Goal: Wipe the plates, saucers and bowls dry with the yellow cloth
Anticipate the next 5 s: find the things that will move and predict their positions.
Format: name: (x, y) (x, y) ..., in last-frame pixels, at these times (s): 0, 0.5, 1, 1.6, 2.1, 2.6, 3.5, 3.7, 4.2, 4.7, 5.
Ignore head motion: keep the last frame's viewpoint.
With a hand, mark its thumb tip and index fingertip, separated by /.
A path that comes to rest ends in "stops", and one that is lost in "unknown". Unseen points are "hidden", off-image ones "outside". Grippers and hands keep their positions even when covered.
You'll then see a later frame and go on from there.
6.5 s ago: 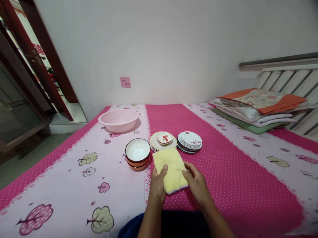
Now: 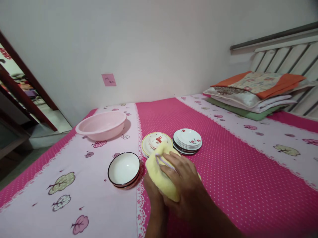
yellow cloth: (163, 172) (188, 160) (196, 168) (187, 158) (190, 159) (182, 158) (208, 184) (211, 169) (221, 162) (219, 162) (218, 162)
red bowl with pink flowers: (167, 173) (169, 175) (178, 182) (171, 176) (171, 160) (171, 161) (187, 162) (194, 168) (188, 164) (184, 160) (183, 158)
left hand: (161, 163)/(158, 172) (145, 160)/(153, 166) (156, 157)/(163, 169) (153, 158)/(160, 157) (158, 160)/(158, 149) (170, 158)/(173, 164) (192, 172)/(196, 183) (187, 167)/(188, 179) (195, 181)/(202, 182) (184, 176)/(192, 175) (184, 175)/(191, 172)
right hand: (170, 183)/(165, 165) (183, 155)/(175, 155) (186, 161)/(177, 159) (184, 154)/(179, 158) (189, 151)/(187, 151) (180, 165)/(180, 149) (197, 154)/(195, 160) (209, 151)/(205, 151) (215, 155)/(207, 166) (222, 153)/(211, 154) (227, 154)/(218, 155)

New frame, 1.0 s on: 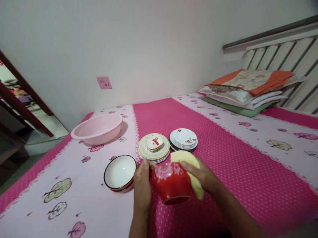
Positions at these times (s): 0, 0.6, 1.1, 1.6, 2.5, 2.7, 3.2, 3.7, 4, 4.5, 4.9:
yellow cloth: (189, 168) (182, 158) (185, 158) (176, 158) (203, 182) (206, 167) (215, 159) (214, 160) (213, 160) (189, 163) (162, 166)
red bowl with pink flowers: (171, 182) (167, 176) (166, 161) (165, 162) (182, 162) (188, 168) (183, 164) (180, 159) (179, 158) (180, 162) (180, 162)
left hand: (150, 159)/(157, 171) (149, 159)/(156, 159) (153, 162)/(153, 151) (164, 159)/(167, 165) (186, 172)/(190, 182) (181, 167)/(183, 178) (191, 180)/(198, 181) (181, 175)/(188, 174) (180, 175)/(187, 171) (174, 159)/(176, 153) (154, 158)/(153, 149)
right hand: (179, 162)/(171, 160) (178, 154)/(174, 159) (184, 151)/(182, 150) (174, 165)/(173, 150) (191, 153)/(190, 159) (203, 150)/(200, 150) (209, 153)/(201, 165) (216, 151)/(206, 152) (221, 152)/(213, 152) unknown

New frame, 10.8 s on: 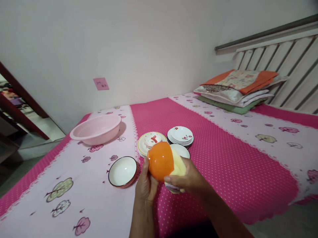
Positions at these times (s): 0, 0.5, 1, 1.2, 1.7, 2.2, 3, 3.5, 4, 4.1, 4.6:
yellow cloth: (177, 169) (179, 164) (157, 162) (152, 164) (186, 142) (168, 169) (240, 135) (258, 131) (278, 125) (274, 127) (250, 125)
orange bowl with white inside: (161, 161) (157, 164) (163, 145) (172, 149) (167, 160) (156, 148) (167, 152) (172, 150) (176, 149) (176, 149) (179, 151)
left hand: (145, 155)/(150, 149) (142, 155)/(147, 148) (140, 155)/(146, 155) (149, 155)/(151, 150) (152, 156)/(154, 162) (149, 155)/(152, 159) (166, 159)/(167, 166) (181, 159)/(183, 164) (179, 163)/(185, 164) (178, 163)/(185, 164) (165, 171)/(163, 169)
right hand: (164, 179)/(160, 165) (170, 181)/(162, 161) (165, 176)/(157, 157) (160, 179)/(149, 157) (184, 145)/(179, 141) (171, 157)/(166, 158) (241, 137)/(233, 127) (263, 131)/(263, 117) (292, 121)/(278, 111) (289, 122)/(273, 112) (258, 124)/(252, 116)

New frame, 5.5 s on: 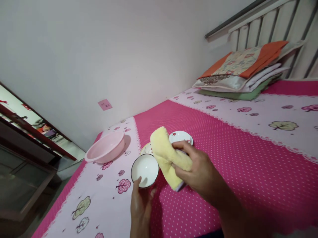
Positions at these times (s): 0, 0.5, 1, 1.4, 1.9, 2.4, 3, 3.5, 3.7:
yellow cloth: (167, 157) (154, 164) (141, 175) (150, 193) (145, 173) (159, 203) (140, 186) (148, 185) (148, 201)
orange bowl with white inside: (145, 171) (156, 183) (150, 173) (144, 184) (145, 192) (139, 179) (136, 201) (127, 192) (134, 182)
left hand: (145, 176)/(144, 170) (147, 170)/(151, 164) (134, 177)/(141, 165) (140, 178)/(140, 167) (132, 174)/(138, 167) (136, 178)/(131, 167) (146, 187)/(128, 166) (121, 193)/(112, 176) (126, 185)/(117, 173)
right hand: (178, 166)/(169, 149) (160, 175)/(152, 165) (146, 183)/(141, 188) (147, 192)/(145, 198) (147, 184)/(143, 184) (150, 189)/(148, 188) (152, 190)/(130, 179) (139, 187)/(137, 172) (140, 183)/(141, 166)

